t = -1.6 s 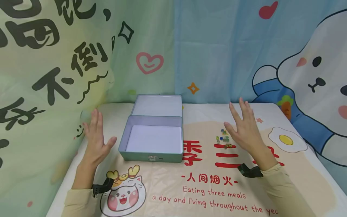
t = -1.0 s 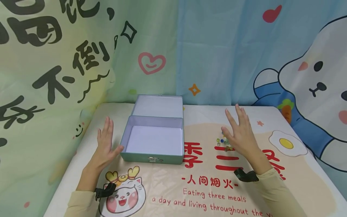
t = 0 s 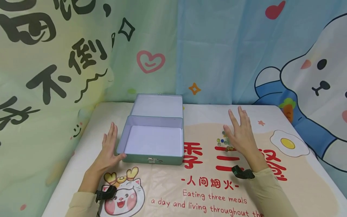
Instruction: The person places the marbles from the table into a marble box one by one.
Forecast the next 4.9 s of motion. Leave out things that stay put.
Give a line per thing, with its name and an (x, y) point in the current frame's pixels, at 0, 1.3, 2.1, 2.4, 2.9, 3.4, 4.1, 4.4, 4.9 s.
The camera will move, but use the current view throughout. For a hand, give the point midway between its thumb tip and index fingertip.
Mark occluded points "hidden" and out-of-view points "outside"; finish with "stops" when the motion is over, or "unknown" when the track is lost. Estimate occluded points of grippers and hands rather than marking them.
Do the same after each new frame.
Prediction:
left hand: (127, 139) (134, 138) stops
right hand: (229, 118) (236, 110) (226, 131) (224, 132) stops

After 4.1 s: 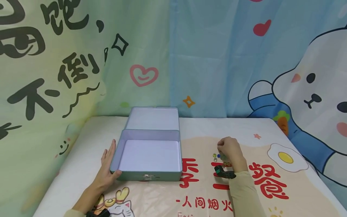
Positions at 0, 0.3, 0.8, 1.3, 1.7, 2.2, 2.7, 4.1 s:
blue glass marble: hidden hidden hidden hidden hidden hidden (214, 143) (206, 138)
right hand: (221, 146) (220, 146) (220, 144) (218, 143) (218, 144) (218, 144) (216, 142) (208, 137)

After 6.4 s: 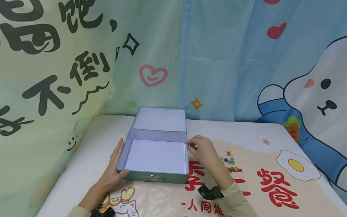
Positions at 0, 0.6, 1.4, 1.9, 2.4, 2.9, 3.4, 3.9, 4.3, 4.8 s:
blue glass marble: (189, 145) (183, 147) (169, 157) (168, 162) hidden hidden hidden hidden (171, 169) (171, 169)
right hand: (190, 145) (185, 147) (172, 156) (173, 161) (174, 166) (175, 166) (173, 164) (167, 159) (177, 148) (207, 137)

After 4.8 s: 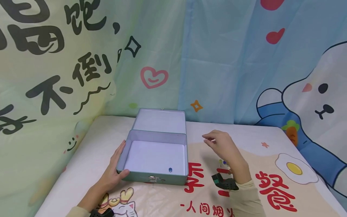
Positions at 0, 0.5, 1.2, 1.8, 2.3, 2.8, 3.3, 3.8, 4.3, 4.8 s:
right hand: (207, 139) (230, 144) (233, 156) (229, 153) (226, 152) (224, 155) stops

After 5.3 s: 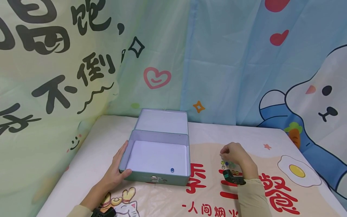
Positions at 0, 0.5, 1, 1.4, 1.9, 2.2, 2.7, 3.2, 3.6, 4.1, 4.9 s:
green glass marble: (221, 155) (219, 152) (217, 149) (215, 148) (213, 148) (211, 146) (210, 145) (209, 143) (208, 142) (205, 142) (201, 143)
right hand: (223, 154) (222, 151) (220, 149) (218, 149) (216, 147) (215, 147) (214, 145) (213, 143) (211, 143) (209, 142) (203, 143)

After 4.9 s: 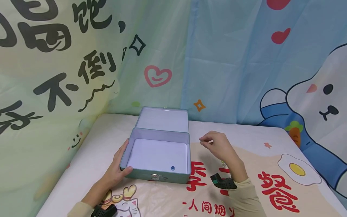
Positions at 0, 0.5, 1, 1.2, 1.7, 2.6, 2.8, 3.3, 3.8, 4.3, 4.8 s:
green glass marble: (201, 141) (194, 142) (189, 142) (187, 143) (182, 144) (174, 152) (173, 153) (173, 159) hidden hidden hidden
right hand: (203, 141) (197, 142) (192, 142) (190, 143) (185, 144) (178, 152) (177, 154) (177, 159) stops

